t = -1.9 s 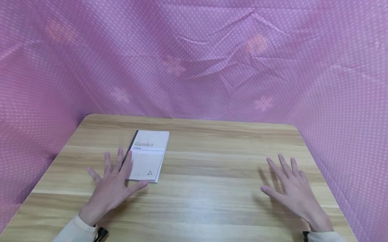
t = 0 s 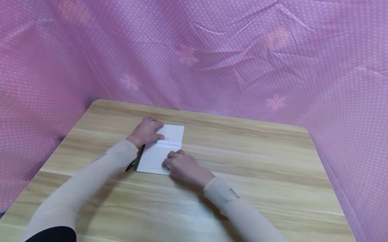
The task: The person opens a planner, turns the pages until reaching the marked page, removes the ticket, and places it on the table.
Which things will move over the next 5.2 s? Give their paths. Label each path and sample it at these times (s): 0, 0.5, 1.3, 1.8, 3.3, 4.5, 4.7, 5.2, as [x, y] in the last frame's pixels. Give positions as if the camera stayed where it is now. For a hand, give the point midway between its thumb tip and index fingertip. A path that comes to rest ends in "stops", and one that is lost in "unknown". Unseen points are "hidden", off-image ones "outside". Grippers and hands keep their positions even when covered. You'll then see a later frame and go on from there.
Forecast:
white Gambit notebook: [161, 149] [198, 162] [203, 164] [205, 163] [206, 162] [182, 157] stops
left hand: [162, 131] [195, 143] [201, 145] [191, 183] [186, 196] [163, 175] [160, 179] [160, 180]
right hand: [165, 169] [205, 183] [210, 185] [211, 185] [218, 136] [177, 158] [177, 160] [181, 158]

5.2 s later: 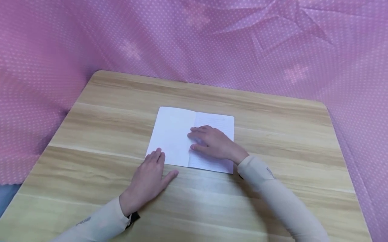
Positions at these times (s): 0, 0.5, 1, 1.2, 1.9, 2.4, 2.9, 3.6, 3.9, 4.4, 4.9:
left hand: [167, 162] [168, 163] [168, 162] [168, 163] [163, 154] [168, 149] [149, 151] [152, 150] stops
right hand: [189, 139] [224, 120] [225, 118] [224, 116] [205, 102] [197, 103] [217, 113] [226, 120] [227, 119] [226, 114] [211, 102]

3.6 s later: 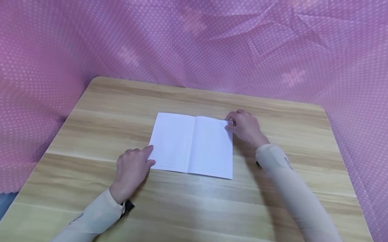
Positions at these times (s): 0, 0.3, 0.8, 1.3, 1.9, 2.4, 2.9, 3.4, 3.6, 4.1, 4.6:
left hand: [150, 155] [151, 156] [151, 156] [151, 155] [180, 155] [157, 155] [149, 161] [148, 159] [149, 157] [153, 160] [182, 163]
right hand: [224, 124] [225, 123] [224, 118] [209, 107] [203, 107] [210, 109] [221, 122] [222, 122] [223, 121] [213, 107] [204, 104]

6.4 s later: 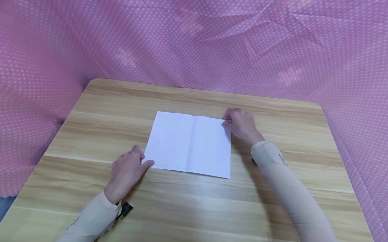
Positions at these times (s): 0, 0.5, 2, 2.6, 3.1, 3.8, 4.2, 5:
left hand: [146, 162] [149, 162] [162, 157] [148, 162] [146, 160] [148, 162] [149, 161] [171, 155]
right hand: [222, 122] [221, 117] [202, 109] [220, 122] [223, 124] [220, 116] [210, 108] [201, 110]

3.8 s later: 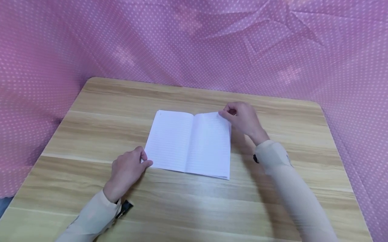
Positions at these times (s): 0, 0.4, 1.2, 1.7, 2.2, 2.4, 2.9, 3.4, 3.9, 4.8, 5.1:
left hand: [146, 162] [147, 160] [169, 155] [150, 154] [147, 153] [151, 151] [151, 150] [165, 145] [163, 155] [151, 152] [155, 150]
right hand: [219, 115] [209, 107] [200, 109] [216, 118] [224, 125] [225, 124] [221, 116] [208, 107] [207, 110] [208, 130] [210, 130]

